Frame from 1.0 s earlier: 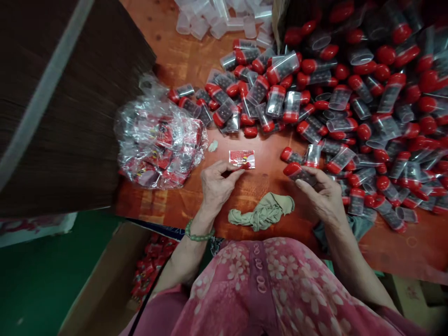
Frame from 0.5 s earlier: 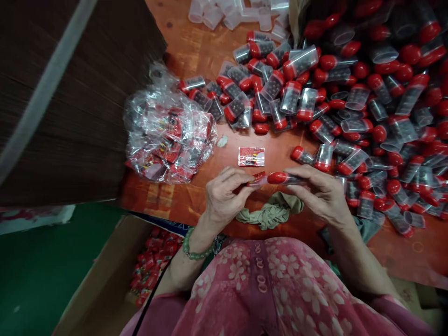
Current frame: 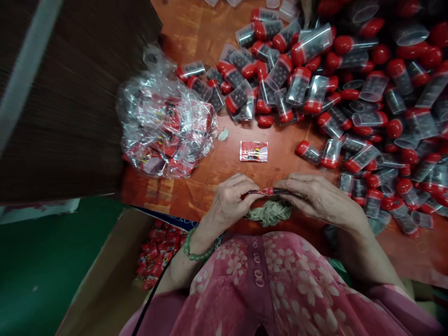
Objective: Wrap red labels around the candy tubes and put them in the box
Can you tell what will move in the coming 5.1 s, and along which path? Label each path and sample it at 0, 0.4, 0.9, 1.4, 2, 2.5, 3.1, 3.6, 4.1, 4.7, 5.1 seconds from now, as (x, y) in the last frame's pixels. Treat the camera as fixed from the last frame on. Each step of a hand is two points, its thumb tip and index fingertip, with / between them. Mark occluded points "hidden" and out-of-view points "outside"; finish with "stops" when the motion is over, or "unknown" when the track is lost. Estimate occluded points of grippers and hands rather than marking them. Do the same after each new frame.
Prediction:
red-capped candy tube: (277, 191) (277, 194) (277, 189) (267, 177) (261, 176) (259, 173) (245, 167) (211, 192) hidden hidden hidden
red label sleeve: (255, 193) (256, 196) (253, 187) (244, 167) (238, 157) (237, 159) (242, 166) (213, 191) hidden hidden hidden
left hand: (265, 193)/(261, 193) (269, 201)/(268, 197) (261, 187)/(253, 166) (256, 175)/(263, 175) (254, 165)/(254, 163) (251, 165)/(258, 165) (250, 169)/(263, 166) (217, 193)/(228, 186) (157, 226)/(137, 210) (251, 161)/(262, 155) (258, 153)/(259, 155)
right hand: (282, 197)/(271, 192) (278, 199)/(267, 194) (272, 195)/(262, 182) (260, 185)/(260, 172) (259, 181)/(257, 175) (258, 180)/(258, 172) (251, 181)/(261, 174) (234, 199)/(244, 193) (266, 162)/(256, 157) (280, 158)/(275, 151) (301, 156)/(302, 150)

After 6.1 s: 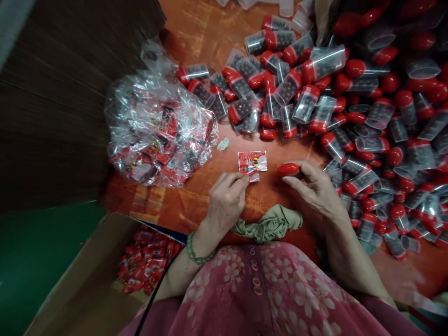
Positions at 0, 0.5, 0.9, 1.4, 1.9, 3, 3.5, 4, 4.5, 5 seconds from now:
red-capped candy tube: (291, 170) (270, 195) (269, 200) (272, 204) (268, 201) (261, 186) (257, 186) (248, 179) (209, 230) hidden
red label sleeve: (251, 175) (255, 195) (253, 201) (254, 207) (252, 203) (237, 166) (238, 164) (241, 173) (218, 219) hidden
light green rag: (270, 225) (270, 225) (270, 225) (270, 225) (270, 225) (270, 225) (270, 225) (270, 225) (270, 225) (256, 225)
left hand: (246, 182)/(252, 179) (255, 198)/(254, 197) (258, 202)/(258, 202) (259, 204)/(259, 205) (262, 208)/(259, 207) (253, 181)/(250, 176) (253, 180)/(258, 178) (253, 180)/(269, 180) (230, 228)/(242, 228) (145, 275)/(106, 268)
right hand: (284, 178)/(279, 170) (273, 201)/(258, 190) (272, 206)/(257, 197) (273, 211)/(258, 208) (267, 210)/(261, 206) (262, 195)/(257, 188) (257, 196)/(253, 191) (250, 193)/(253, 188) (225, 238)/(244, 225) (275, 232)/(264, 221)

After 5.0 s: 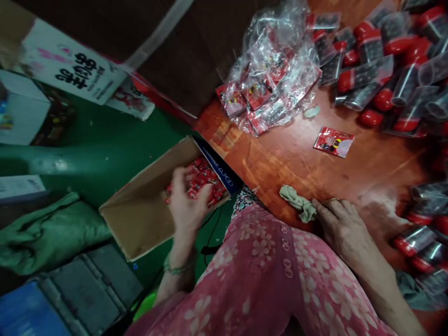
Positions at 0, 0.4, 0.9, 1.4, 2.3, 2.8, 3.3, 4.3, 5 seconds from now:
red-capped candy tube: (362, 76) (362, 76) (362, 76) (362, 76) (362, 76) (357, 83) (414, 162) (356, 181) (350, 185)
red label sleeve: (334, 142) (334, 142) (334, 142) (334, 142) (322, 148) (324, 148) (341, 158) (329, 181) (323, 182)
light green rag: (299, 203) (316, 212) (317, 204) stops
left hand: (209, 187)/(188, 168) (320, 212)/(306, 203) (303, 154)/(304, 142) (309, 152)/(317, 136) (319, 155)/(324, 157) (330, 152)/(325, 159) (348, 160)/(345, 160) (346, 187)/(349, 179) (347, 188)/(343, 187)
right hand: (320, 218)/(312, 204) (319, 209)/(320, 210) (335, 167)/(339, 181) (331, 165)/(322, 152) (353, 130)/(346, 125) (364, 87)/(352, 82) (433, 168)/(404, 156) (370, 182)/(347, 178) (360, 187)/(345, 186)

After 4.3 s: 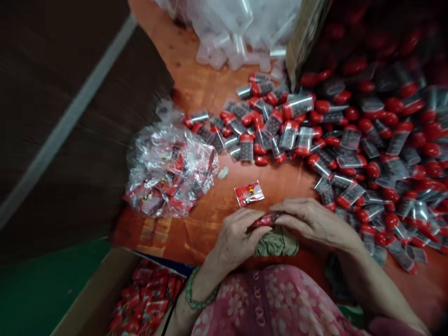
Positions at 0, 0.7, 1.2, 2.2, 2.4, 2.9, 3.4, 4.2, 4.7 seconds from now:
red-capped candy tube: (272, 218) (269, 225) (267, 207) (256, 206) (254, 203) (241, 211) (115, 326) hidden hidden
red label sleeve: (260, 222) (259, 226) (250, 208) (233, 194) (236, 193) (240, 211) (115, 330) hidden hidden
left hand: (270, 225)/(269, 216) (271, 225)/(271, 222) (252, 229)/(255, 199) (252, 200)/(257, 195) (255, 201)/(261, 194) (256, 225)/(261, 207) (144, 315)/(121, 332) (241, 202)/(248, 198) (251, 198)/(251, 196)
right hand: (277, 217)/(268, 215) (273, 226)/(270, 223) (277, 201)/(271, 202) (253, 214)/(254, 207) (251, 213)/(255, 204) (247, 229)/(266, 226) (260, 201)/(253, 194) (260, 187)/(261, 186) (276, 162)/(275, 154)

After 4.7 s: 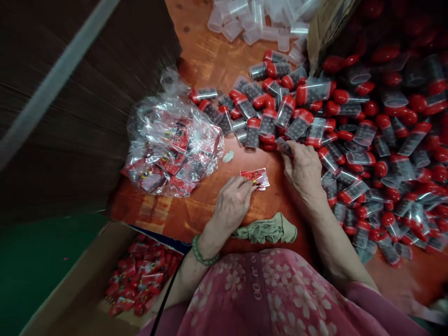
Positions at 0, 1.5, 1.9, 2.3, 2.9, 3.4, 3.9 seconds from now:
red-capped candy tube: (285, 147) (293, 191) (300, 188) (289, 197) (282, 207) (283, 206) (281, 204)
red label sleeve: (255, 179) (264, 202) (267, 205) (266, 206) (264, 217) (272, 217) (271, 212)
left hand: (256, 187)/(255, 186) (269, 207)/(265, 207) (270, 210)/(265, 209) (269, 212)/(263, 212) (279, 224)/(274, 225) (285, 219)/(278, 227) (286, 217)/(273, 220)
right hand: (284, 154)/(283, 146) (285, 200)/(298, 183) (295, 195)/(304, 179) (284, 204)/(293, 190) (275, 217)/(281, 197) (290, 196)/(284, 192) (285, 194)/(281, 189)

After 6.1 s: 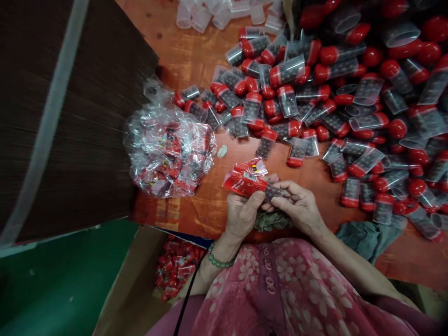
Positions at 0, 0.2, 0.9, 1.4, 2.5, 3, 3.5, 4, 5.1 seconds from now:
red-capped candy tube: (270, 192) (259, 188) (173, 239) hidden hidden hidden hidden hidden hidden
red label sleeve: (245, 184) (248, 183) (175, 237) hidden hidden hidden hidden hidden hidden
red-capped candy tube: (266, 144) (266, 144) (266, 144) (266, 144) (285, 148) (297, 163) (287, 183) (280, 185) (265, 178)
red label sleeve: (253, 168) (253, 168) (253, 168) (253, 168) (251, 168) (255, 176) (265, 190) (258, 196) (240, 170)
left hand: (265, 191)/(272, 182) (264, 198)/(272, 184) (188, 232)/(190, 221) (208, 219)/(199, 203) (251, 171)/(255, 174) (262, 181)/(258, 180) (271, 192)/(267, 191) (273, 199)/(272, 193) (256, 178)/(256, 177)
right hand: (271, 200)/(270, 192) (266, 199)/(271, 193) (235, 228)/(244, 216) (262, 177)/(256, 174) (275, 155)/(271, 148) (296, 168)/(297, 154) (288, 187)/(285, 181) (279, 189)/(276, 184) (268, 184)/(264, 177)

